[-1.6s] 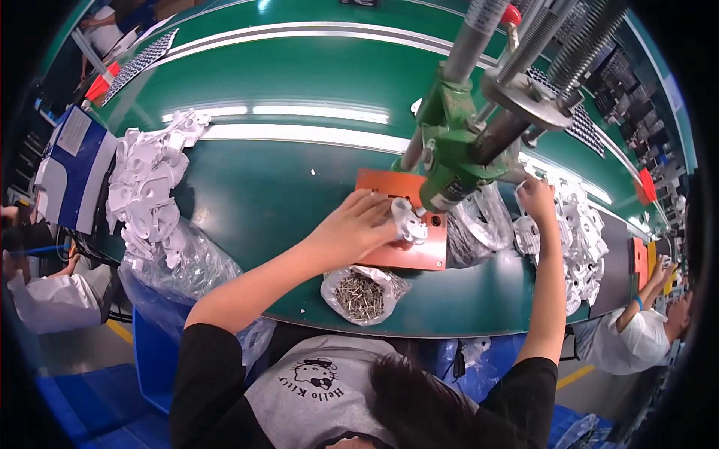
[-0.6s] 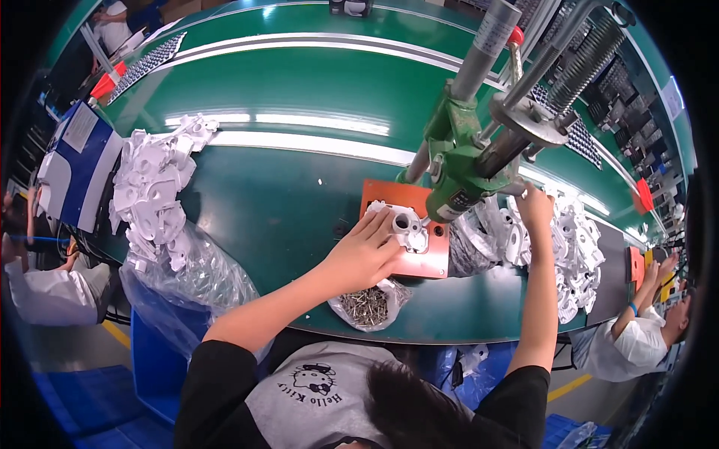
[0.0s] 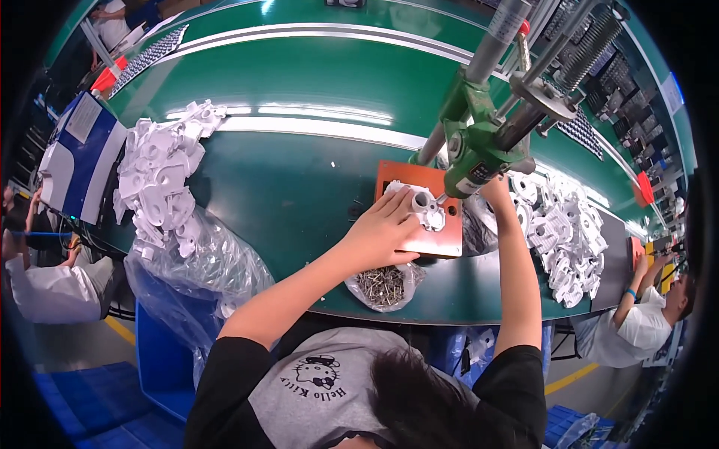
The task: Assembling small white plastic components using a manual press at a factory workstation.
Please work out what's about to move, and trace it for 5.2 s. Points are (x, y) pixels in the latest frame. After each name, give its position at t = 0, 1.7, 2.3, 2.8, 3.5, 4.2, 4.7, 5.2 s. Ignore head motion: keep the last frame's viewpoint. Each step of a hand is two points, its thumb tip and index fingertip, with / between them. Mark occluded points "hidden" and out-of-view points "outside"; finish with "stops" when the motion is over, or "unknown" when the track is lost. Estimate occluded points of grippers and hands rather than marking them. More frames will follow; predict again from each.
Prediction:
white plastic housing assembly: (419, 205) (420, 207) (420, 206) (419, 206) (418, 205) (417, 206) (433, 211) (416, 206)
press lever with red knob: (524, 53) (524, 53) (524, 53) (524, 53) (524, 53) (524, 53) (547, 67) (537, 241)
right hand: (473, 168)/(471, 158) (464, 170)/(465, 160) (482, 167)/(480, 158) (467, 162)/(466, 146) (444, 202)/(445, 198) (440, 224)/(439, 209) (538, 52)/(527, 38) (552, 343)/(545, 341)

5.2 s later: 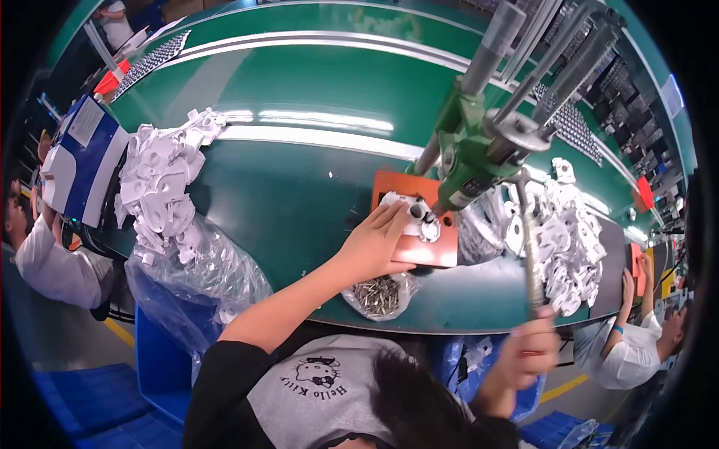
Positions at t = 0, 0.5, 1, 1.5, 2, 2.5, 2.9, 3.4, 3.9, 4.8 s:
white plastic housing assembly: (413, 217) (430, 222) (375, 218) (349, 181) (339, 81) stops
press lever with red knob: (531, 253) (546, 120) (523, 72) stops
white plastic housing half with socket: hidden hidden hidden hidden hidden (152, 182) (392, 238) (385, 258) (405, 216) (417, 213)
white plastic housing half with pegs: hidden hidden hidden hidden (520, 219) (535, 232) (414, 256) (398, 266) (418, 230) (430, 227)
left hand: (411, 266)/(411, 209) (423, 224)/(424, 189) (381, 218)/(386, 187) (349, 178)/(336, 154) (239, 169)/(214, 150) (160, 176)/(146, 172) (352, 233)/(381, 230) (378, 280)/(371, 258) (392, 239)/(398, 224) (404, 233)/(412, 220)
right hand: (546, 353)/(540, 351) (579, 78)/(562, 64) (526, 238)/(519, 231) (507, 252)/(505, 245) (504, 225)/(515, 217) (536, 232)/(542, 218) (435, 255)/(426, 234) (410, 253)/(399, 241) (451, 256)/(447, 248) (499, 212)/(497, 202)

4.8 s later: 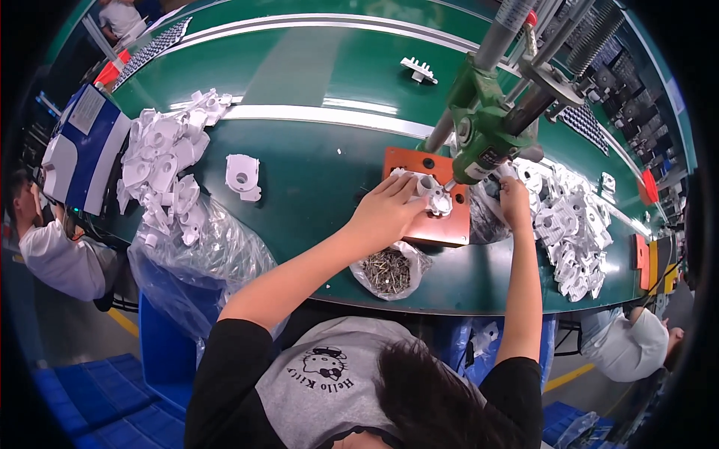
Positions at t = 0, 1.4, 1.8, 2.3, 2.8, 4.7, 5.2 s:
press lever with red knob: (531, 43) (531, 43) (531, 43) (531, 43) (531, 43) (550, 220) (579, 105)
white plastic housing half with socket: (425, 189) (412, 184) (409, 188) (408, 192) (407, 192) (420, 191) (453, 202)
white plastic housing half with pegs: (438, 203) (424, 199) (418, 204) (422, 209) (421, 209) (436, 207) (462, 218)
left hand: (411, 209)/(419, 196) (416, 222)/(418, 204) (417, 221)/(420, 202) (419, 221)/(422, 200) (417, 220)/(421, 200) (408, 217)/(412, 200) (417, 197)/(423, 164)
right hand: (505, 191)/(503, 181) (443, 200)/(445, 193) (439, 218)/(442, 198) (372, 282)/(370, 273) (383, 272)/(381, 265) (574, 298)/(594, 276) (609, 67)/(597, 36)

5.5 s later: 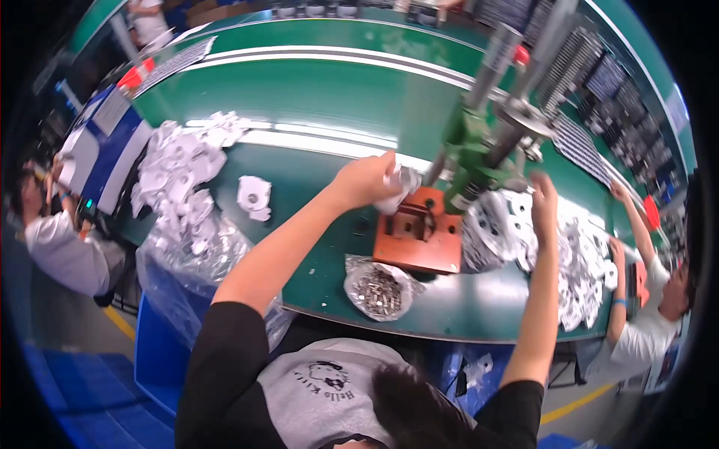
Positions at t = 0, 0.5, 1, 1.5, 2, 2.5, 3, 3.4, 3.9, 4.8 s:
white plastic housing half with socket: (397, 185) (381, 83) stops
white plastic housing half with pegs: (393, 198) (385, 86) stops
white plastic housing half with socket: (254, 196) (254, 196) (334, 200) (399, 245) (406, 262) (413, 259) (423, 226) (423, 219) stops
white plastic housing half with pegs: hidden (528, 216) (509, 249) (419, 248) (421, 266) (423, 268) (439, 238) (438, 233) (430, 237) (438, 231)
left hand: (398, 190)/(390, 174) (264, 174)/(240, 165) (329, 215)/(323, 186) (401, 275)/(395, 262) (405, 310)/(400, 273) (400, 289)/(408, 253) (423, 249)/(426, 237) (420, 240)/(422, 228) (422, 257)/(419, 235) (433, 259)/(430, 233)
right hand: (533, 183)/(532, 172) (525, 242)/(527, 214) (507, 266)/(518, 243) (406, 278)/(422, 240) (419, 280)/(430, 246) (399, 292)/(441, 246) (490, 219)/(493, 217) (497, 214)/(497, 208) (442, 232)/(442, 222) (452, 236)/(451, 226)

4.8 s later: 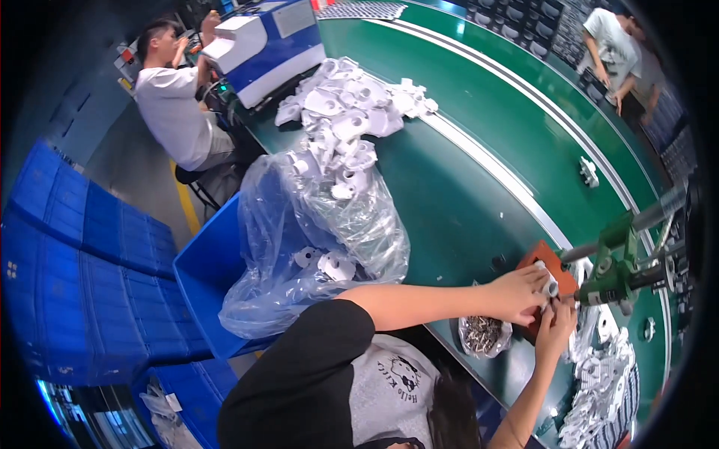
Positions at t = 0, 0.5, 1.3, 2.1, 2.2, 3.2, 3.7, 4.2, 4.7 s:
press lever with red knob: (663, 222) (663, 222) (663, 222) (663, 222) (663, 222) (593, 365) (663, 219) stops
white plastic housing half with socket: (547, 285) (567, 286) (566, 282) (566, 272) (568, 272) (591, 306) (572, 255) (584, 185) (584, 185)
white plastic housing half with pegs: (546, 299) (566, 301) (566, 298) (564, 287) (566, 286) (588, 319) (566, 263) (586, 187) (586, 187)
white plastic housing half with pegs: hidden hidden hidden hidden hidden hidden hidden (602, 314) (620, 323)
left hand: (528, 320)/(539, 297) (525, 301)/(536, 288) (525, 301)/(534, 291) (528, 303)/(534, 291) (527, 302)/(533, 290) (525, 301)/(538, 284) (539, 236)/(536, 224) (463, 191)/(463, 169) (359, 159)/(350, 142)
right hand: (550, 309)/(554, 299) (483, 333)/(486, 327) (556, 298)/(557, 295) (543, 314)/(550, 297) (541, 314)/(550, 295) (539, 440)/(533, 436) (652, 258)/(654, 245) (592, 333)/(611, 311) (608, 327)/(619, 328)

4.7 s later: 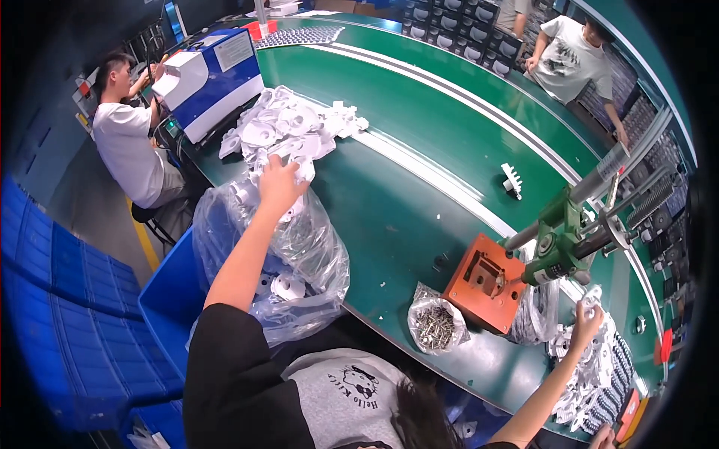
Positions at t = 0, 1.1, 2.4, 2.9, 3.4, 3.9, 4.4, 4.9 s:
white plastic housing half with socket: (297, 171) (439, 303) (498, 277) stops
white plastic housing half with pegs: (591, 301) (449, 303) (498, 294) stops
small black plastic insert: hidden hidden (522, 294) (503, 286) stops
left hand: (304, 182)/(294, 168) (439, 280)/(446, 291) (476, 295)/(481, 286) (478, 309)/(483, 288) (475, 291)/(488, 286) stops
right hand: (578, 308)/(591, 306) (441, 325)/(470, 286) (531, 293)/(530, 292) (508, 286)/(522, 276) (433, 340)/(437, 333) (439, 335)/(442, 332) (511, 311)/(509, 301) (509, 288)/(514, 285)

